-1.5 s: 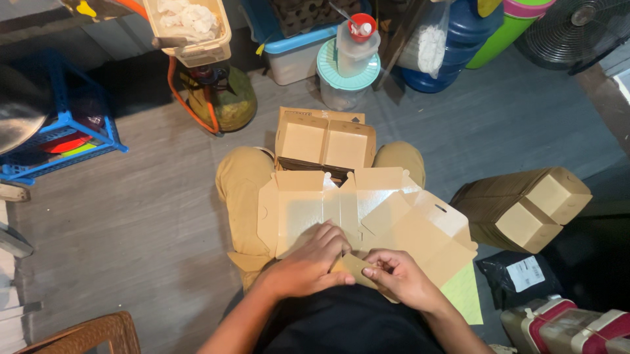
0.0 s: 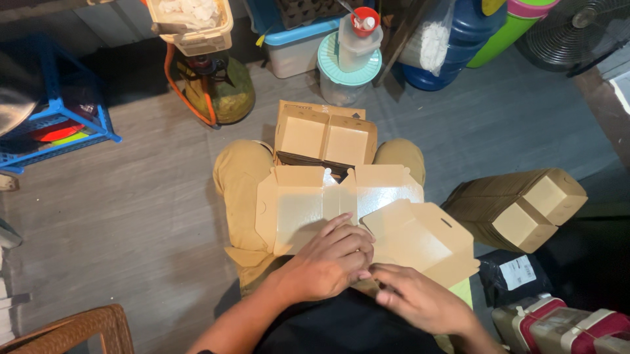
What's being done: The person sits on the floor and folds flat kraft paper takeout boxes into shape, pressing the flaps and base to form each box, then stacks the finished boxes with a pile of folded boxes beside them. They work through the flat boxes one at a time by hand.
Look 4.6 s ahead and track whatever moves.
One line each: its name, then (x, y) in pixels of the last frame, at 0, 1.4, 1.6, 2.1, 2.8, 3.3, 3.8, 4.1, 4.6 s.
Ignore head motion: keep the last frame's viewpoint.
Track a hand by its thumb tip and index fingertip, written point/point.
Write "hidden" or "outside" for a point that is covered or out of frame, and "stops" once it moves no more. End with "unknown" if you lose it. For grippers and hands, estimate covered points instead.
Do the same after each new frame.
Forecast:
kraft paper clamshell takeout box: (406, 248) (384, 212) (379, 209) (379, 207) (376, 216) (367, 230) (370, 233) (356, 227) (391, 212)
left hand: (369, 278)/(364, 269) (367, 264)/(359, 251) (361, 242)/(350, 238) (359, 245)/(344, 244) (358, 265)/(345, 241) (357, 274)/(347, 207) (366, 279)/(360, 220) (348, 268)/(329, 201) (354, 218)/(361, 214)
right hand: (374, 292)/(370, 283) (388, 247)/(391, 227) (384, 241)/(382, 226) (380, 244)/(375, 226) (378, 252)/(370, 247) (376, 262)/(369, 268) (378, 267)/(366, 265) (346, 299)/(347, 260) (360, 242)/(362, 220)

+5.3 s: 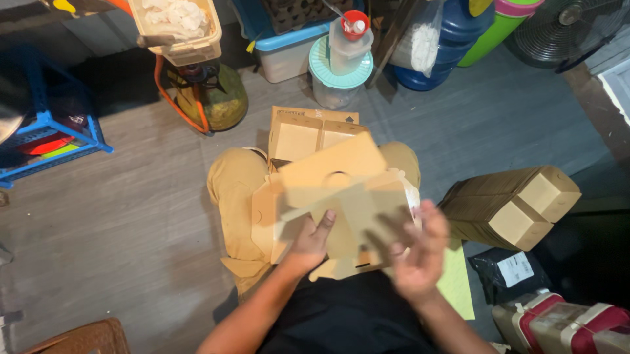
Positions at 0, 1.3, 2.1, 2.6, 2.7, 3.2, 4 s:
kraft paper clamshell takeout box: (340, 202) (371, 205) (358, 193) (417, 179) (417, 198) (417, 203) (405, 197)
left hand: (333, 214)/(342, 206) (336, 216)/(344, 218) (326, 204)/(324, 209) (351, 229)/(353, 199) (337, 220)/(346, 200) (337, 237)/(351, 223) (363, 244)/(361, 227)
right hand: (397, 241)/(414, 218) (368, 225)/(366, 214) (363, 231)/(346, 235) (388, 217)/(372, 210) (373, 221)/(366, 219) (403, 226)/(391, 209) (384, 235)/(389, 213)

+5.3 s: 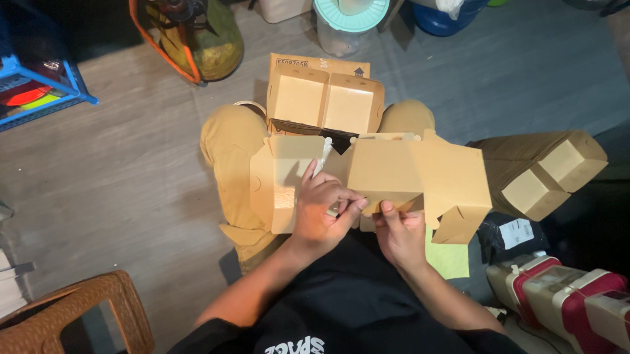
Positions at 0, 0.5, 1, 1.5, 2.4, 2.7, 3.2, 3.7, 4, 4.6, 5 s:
kraft paper clamshell takeout box: (418, 182) (414, 183) (408, 181) (373, 178) (335, 216) (334, 216) (334, 215) (334, 211) (339, 215) (357, 198) (359, 202)
left hand: (363, 202)/(358, 202) (361, 206)/(351, 208) (360, 222)/(350, 161) (351, 222)/(342, 174) (316, 243)/(326, 230) (315, 245)/(321, 234) (316, 243)/(323, 232) (320, 250)/(332, 186) (325, 251)/(334, 181) (360, 250)/(336, 187) (348, 247)/(327, 161)
right hand: (387, 203)/(386, 193) (386, 209)/(383, 196) (381, 215)/(371, 202) (367, 230)/(362, 202) (335, 233)/(331, 237) (332, 234)/(329, 238) (333, 234)/(324, 222) (336, 239)/(326, 227) (335, 241)/(325, 231) (372, 213)/(347, 193) (388, 208)/(352, 187)

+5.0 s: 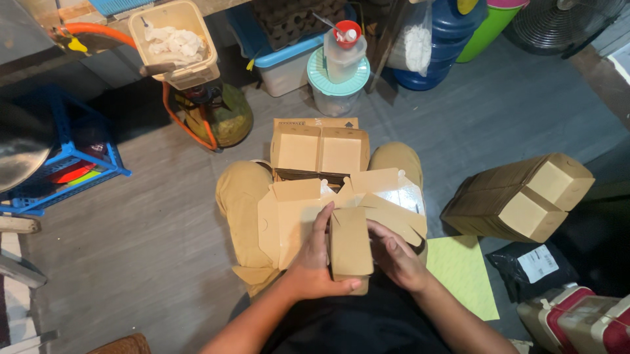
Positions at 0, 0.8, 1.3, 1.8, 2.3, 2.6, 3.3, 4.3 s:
kraft paper clamshell takeout box: (362, 239) (390, 230) (386, 242) (383, 255) (383, 258) (386, 260) (387, 267) (388, 269)
left hand: (356, 285)/(329, 203) (345, 251)/(326, 195) (352, 262)/(335, 207) (347, 269)/(343, 251) (344, 275)/(343, 249) (357, 285)/(338, 247) (356, 282)/(346, 252) (357, 280)/(348, 254)
right hand: (390, 242)/(355, 226) (369, 234)/(387, 206) (366, 266)/(374, 263) (360, 273)/(358, 274) (363, 272)/(363, 274) (364, 272)/(364, 270) (368, 272)/(365, 270) (371, 267)/(368, 268)

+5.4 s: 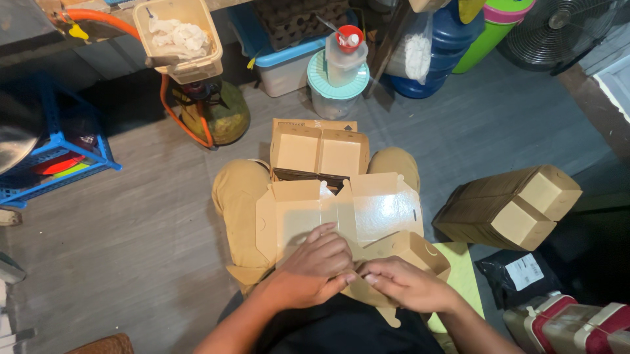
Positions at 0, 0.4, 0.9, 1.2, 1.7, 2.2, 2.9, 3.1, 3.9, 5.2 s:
kraft paper clamshell takeout box: (384, 264) (382, 221) (390, 215) (392, 220) (394, 218) (380, 229) (382, 238) (383, 242) (337, 199) (329, 158)
left hand: (353, 277)/(345, 271) (370, 274)/(375, 259) (367, 252)/(357, 248) (362, 247)/(350, 246) (369, 257)/(362, 252) (368, 284)/(339, 215) (376, 280)/(357, 217) (375, 286)/(359, 220) (301, 212)/(312, 180) (281, 138)/(281, 122)
right hand: (368, 285)/(368, 281) (399, 241)/(393, 234) (390, 251)/(385, 235) (386, 254)/(383, 237) (393, 256)/(388, 237) (392, 268)/(383, 255) (394, 281)/(381, 254) (394, 288)/(382, 261) (348, 231)/(337, 216) (374, 126)/(366, 124)

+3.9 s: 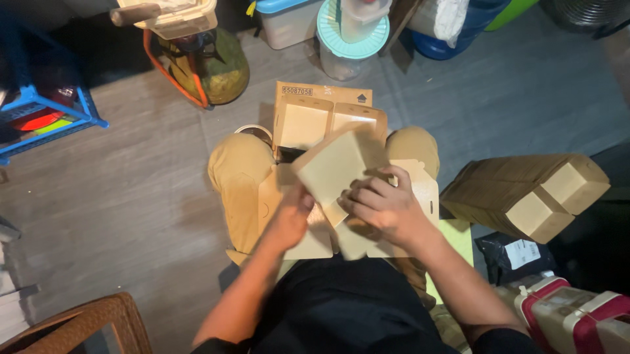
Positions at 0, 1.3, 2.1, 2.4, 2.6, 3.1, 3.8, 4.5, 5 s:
kraft paper clamshell takeout box: (345, 182) (338, 133) (335, 132) (334, 131) (337, 131) (339, 132) (332, 133) (327, 137) (327, 137)
left hand: (307, 199)/(318, 160) (285, 109)/(286, 90) (293, 125)/(282, 86) (294, 130)/(280, 80) (296, 131)/(281, 82) (298, 123)/(280, 88) (296, 117)/(284, 99) (340, 198)/(339, 184) (339, 186)/(338, 174)
right hand: (354, 218)/(344, 202) (391, 99)/(382, 95) (379, 126)/(390, 90) (363, 130)/(372, 91) (344, 164)/(339, 130) (339, 165)/(335, 130) (350, 127)/(382, 84) (371, 119)/(385, 97) (375, 120)/(385, 103)

